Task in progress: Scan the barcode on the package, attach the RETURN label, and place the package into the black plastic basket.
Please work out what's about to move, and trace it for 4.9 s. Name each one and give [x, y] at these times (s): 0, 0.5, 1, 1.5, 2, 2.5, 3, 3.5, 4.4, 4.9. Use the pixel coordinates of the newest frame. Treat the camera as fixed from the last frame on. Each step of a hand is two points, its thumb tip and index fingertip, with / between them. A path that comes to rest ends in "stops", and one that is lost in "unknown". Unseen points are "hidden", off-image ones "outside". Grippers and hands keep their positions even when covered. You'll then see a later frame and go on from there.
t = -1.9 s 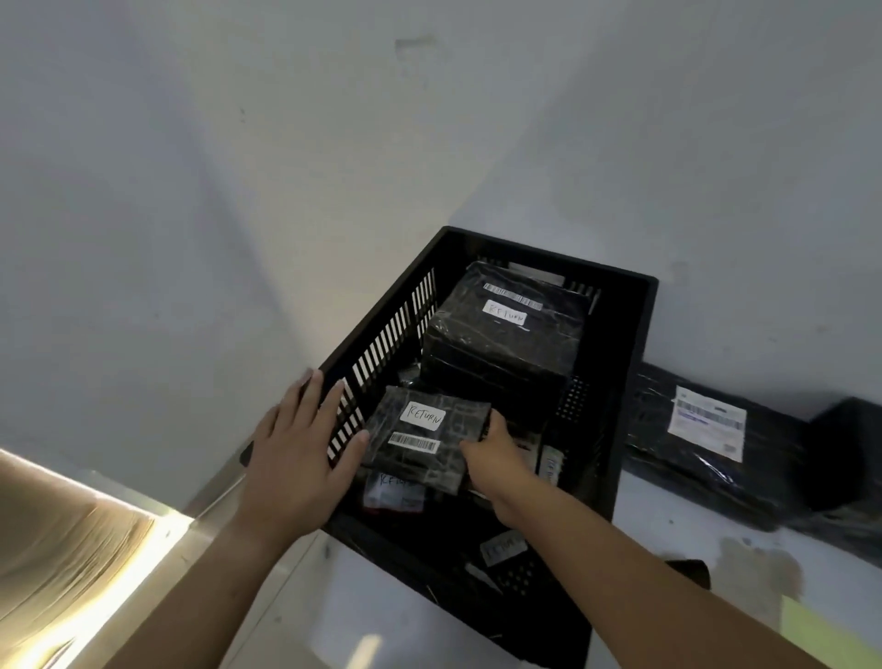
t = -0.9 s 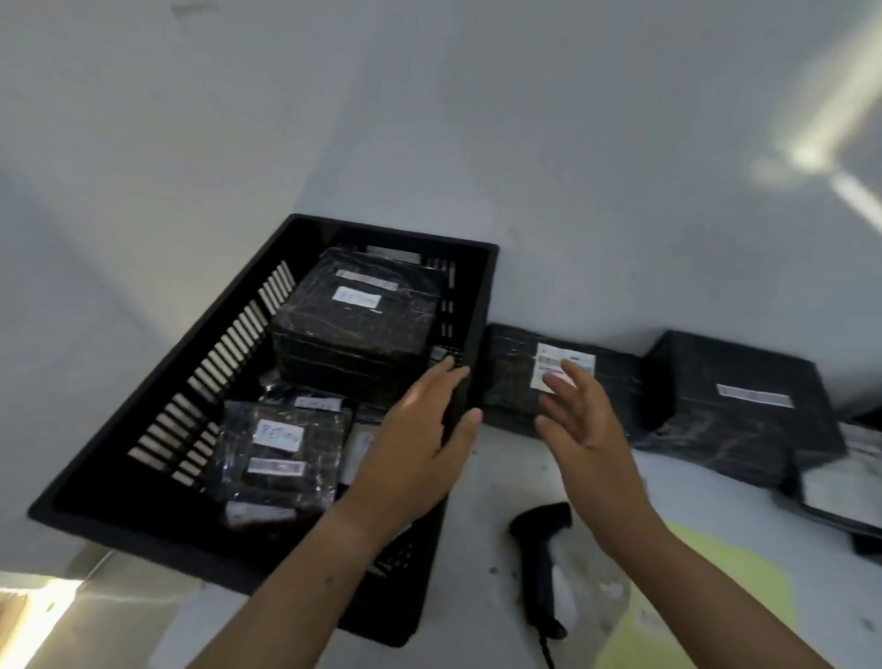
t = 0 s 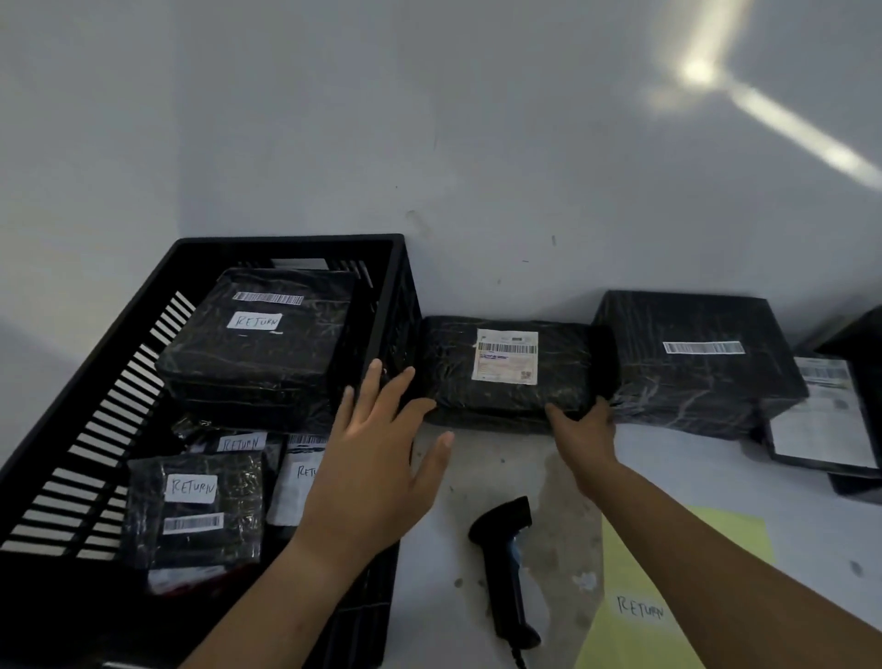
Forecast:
black soft package with large shipping label: [507, 372] [504, 373] [508, 394] [517, 408] [528, 510] [531, 575] [530, 574] [531, 574] [531, 568] [534, 540]
black handheld barcode scanner: [503, 566] [503, 566] [503, 566] [507, 551] outside outside outside outside outside outside
left hand: [443, 439]/[430, 408] [456, 413]/[406, 402] [454, 442]/[426, 442] [465, 444]/[426, 433] [464, 559]/[428, 540] [479, 650]/[398, 593] [479, 648]/[398, 581] [478, 650]/[399, 585] [479, 638]/[402, 594] [474, 597]/[419, 538]
right hand: [551, 401]/[603, 395] [569, 412]/[599, 403] [586, 426]/[602, 412] [487, 608]/[509, 573] outside outside outside outside outside outside

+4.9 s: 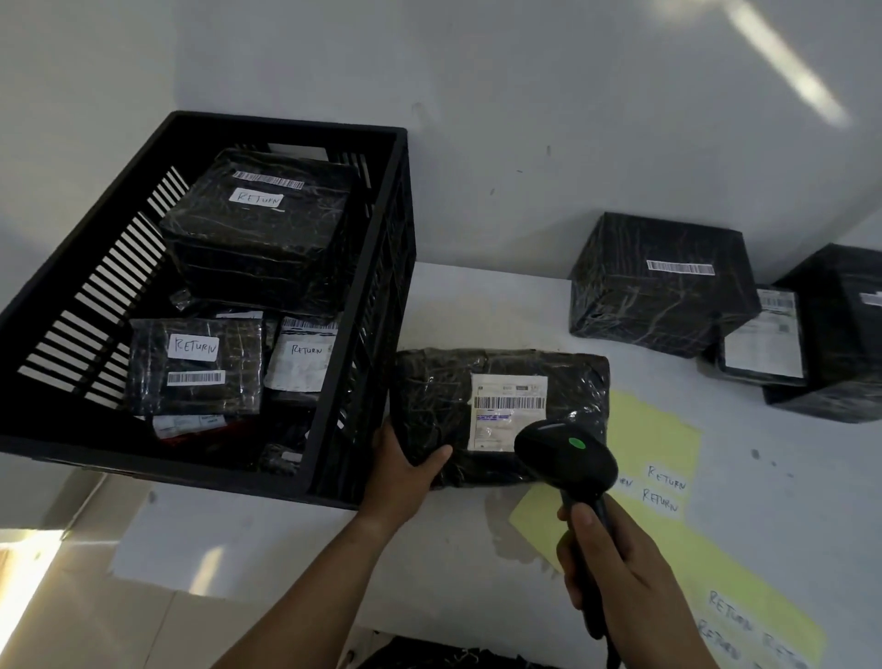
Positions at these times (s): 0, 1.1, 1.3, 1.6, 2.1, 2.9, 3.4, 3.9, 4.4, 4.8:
black soft package with large shipping label: [502, 417] [489, 381] stops
white RETURN label: [666, 477] [666, 477] [666, 477] [666, 477] [666, 477] [666, 477] [666, 477] [691, 459] [726, 441] [552, 380]
left hand: [449, 449]/[403, 407] [447, 415]/[409, 374] [538, 443]/[533, 395] [611, 420]/[640, 410] [598, 411]/[641, 401] [600, 411]/[641, 401] [598, 411]/[641, 401] [597, 411]/[641, 401] [670, 375]/[663, 367] [548, 391]/[531, 387]
right hand: [580, 508]/[549, 515] [563, 524]/[594, 489] [612, 504]/[619, 487] [663, 452]/[653, 445] [654, 453]/[645, 448] [654, 449]/[646, 450] [655, 456]/[648, 452] [687, 445]/[680, 452] [726, 437]/[716, 428] [543, 377]/[529, 346]

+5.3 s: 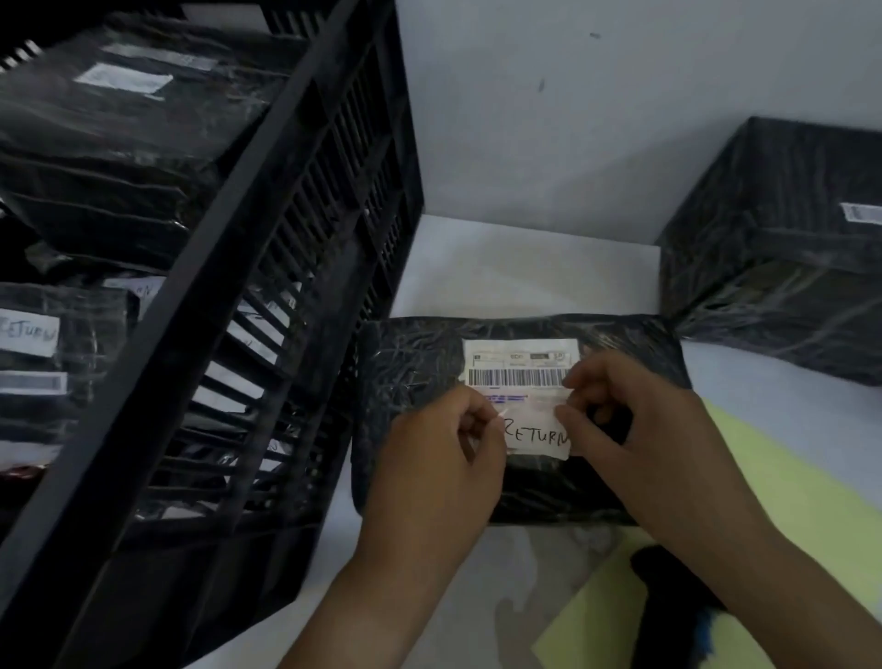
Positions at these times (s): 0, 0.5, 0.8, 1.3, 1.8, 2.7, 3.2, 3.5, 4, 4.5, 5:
black soft package with large shipping label: [521, 417] [521, 417] [521, 417] [521, 417] [523, 419] hidden outside outside [17, 358] outside outside
white RETURN label: [535, 433] [526, 430] [519, 430] [521, 436] outside stops
left hand: [501, 419]/[502, 435] [501, 416]/[492, 435] [486, 418]/[473, 433] [498, 412]/[424, 359] [471, 411]/[374, 343] unknown
right hand: [560, 418]/[567, 396] [543, 415]/[558, 387] [546, 417]/[558, 373] [555, 404]/[602, 354] [589, 413]/[657, 337] unknown

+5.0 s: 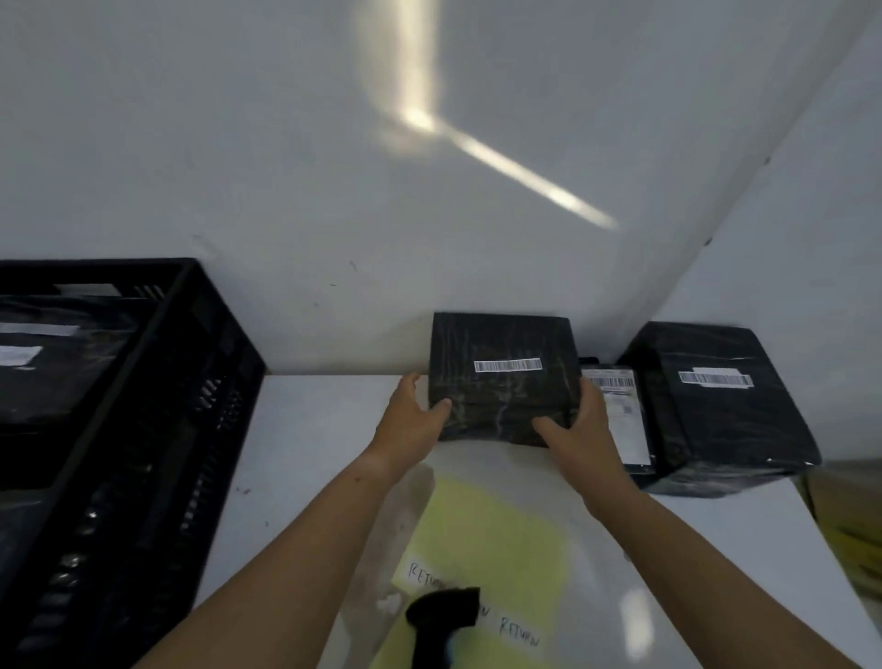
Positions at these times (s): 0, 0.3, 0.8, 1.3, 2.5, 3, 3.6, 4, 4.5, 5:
black wrapped box with barcode strip: [504, 375] [480, 382] [321, 497] [321, 516] [335, 544] [332, 546] [329, 548] [326, 548] [317, 533] [286, 545]
black handheld barcode scanner: [438, 628] [438, 628] [438, 628] [440, 664] outside outside outside outside outside [533, 561]
left hand: [448, 397]/[431, 373] [435, 397]/[429, 383] [236, 585]/[166, 526] [224, 633]/[143, 572] outside/[156, 618] outside/[159, 613] outside/[162, 611] outside/[175, 606] [230, 659]/[169, 578] [195, 647]/[158, 581]
right hand: [533, 418]/[562, 376] [531, 415]/[544, 384] [386, 576]/[385, 510] outside/[480, 655] outside outside outside outside outside [513, 608]/[537, 579]

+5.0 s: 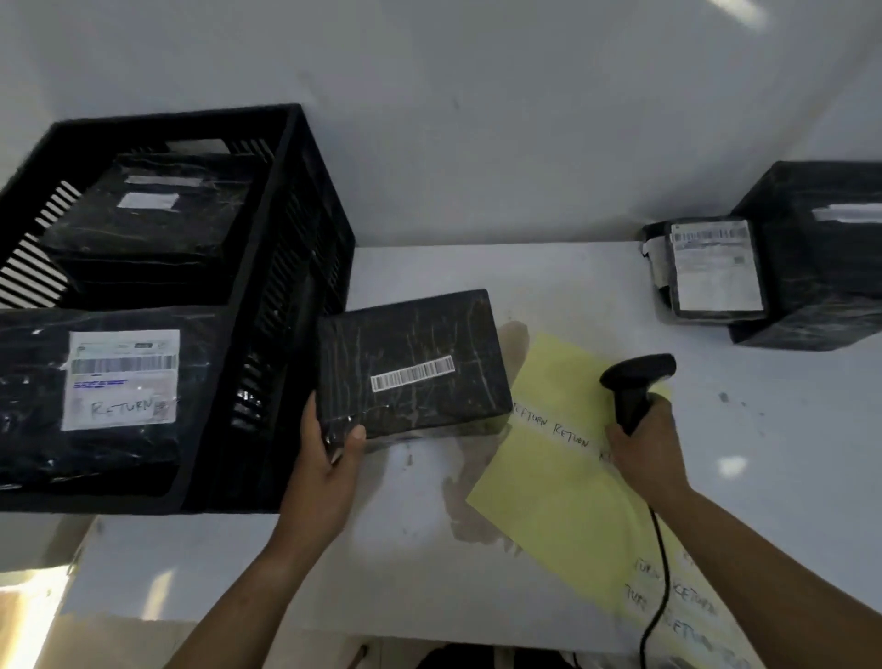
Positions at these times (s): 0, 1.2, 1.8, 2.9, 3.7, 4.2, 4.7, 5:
black handheld barcode scanner: [634, 397] [643, 423] stops
white RETURN label: [531, 415] [531, 415] [531, 415] [531, 415] [521, 412] [416, 328] [393, 310] [395, 316]
left hand: [360, 427]/[319, 383] [525, 485]/[518, 448] [524, 486]/[514, 458] [525, 487]/[516, 460] [483, 397]/[476, 410] [403, 330]/[398, 328] [373, 314]/[378, 316] [377, 318]/[381, 321]
right hand: [614, 434]/[636, 413] [539, 443]/[525, 436] [535, 441]/[528, 441] [537, 439]/[534, 445] [526, 399]/[507, 401] [420, 318]/[397, 320] [426, 319]/[422, 304] [419, 308]/[424, 314]

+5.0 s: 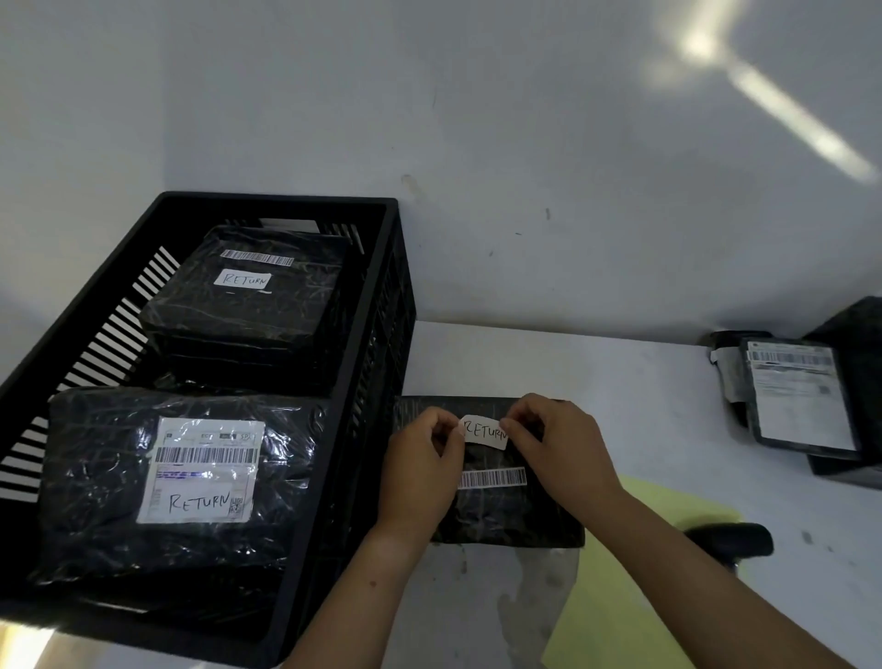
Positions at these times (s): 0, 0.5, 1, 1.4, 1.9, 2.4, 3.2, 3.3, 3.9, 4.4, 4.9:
black wrapped box with barcode strip: [487, 472] [487, 472] [487, 472] [489, 470] [513, 471] [398, 222] [251, 209] [253, 212] [253, 209] [253, 209] hidden
white RETURN label: [484, 432] [486, 433] [480, 434] [483, 435] [235, 145] [235, 145] [235, 145] [235, 145] [235, 145] [235, 145] hidden
left hand: [461, 427]/[466, 433] [463, 425]/[461, 438] [477, 424]/[412, 385] [465, 418]/[418, 387] [456, 459]/[416, 408] [203, 294]/[123, 176] [109, 159]/[94, 129] [107, 160]/[93, 132] [193, 231]/[169, 175] [609, 472]/[630, 443] [620, 538]/[597, 480]
right hand: [503, 419]/[508, 426] [504, 425]/[502, 423] [498, 420]/[562, 390] [495, 423]/[554, 385] [576, 487]/[584, 468] [505, 157]/[507, 162] [256, 169]/[293, 166] [252, 170]/[293, 169] [314, 255]/[363, 206] [674, 466]/[690, 411] [798, 433]/[784, 449]

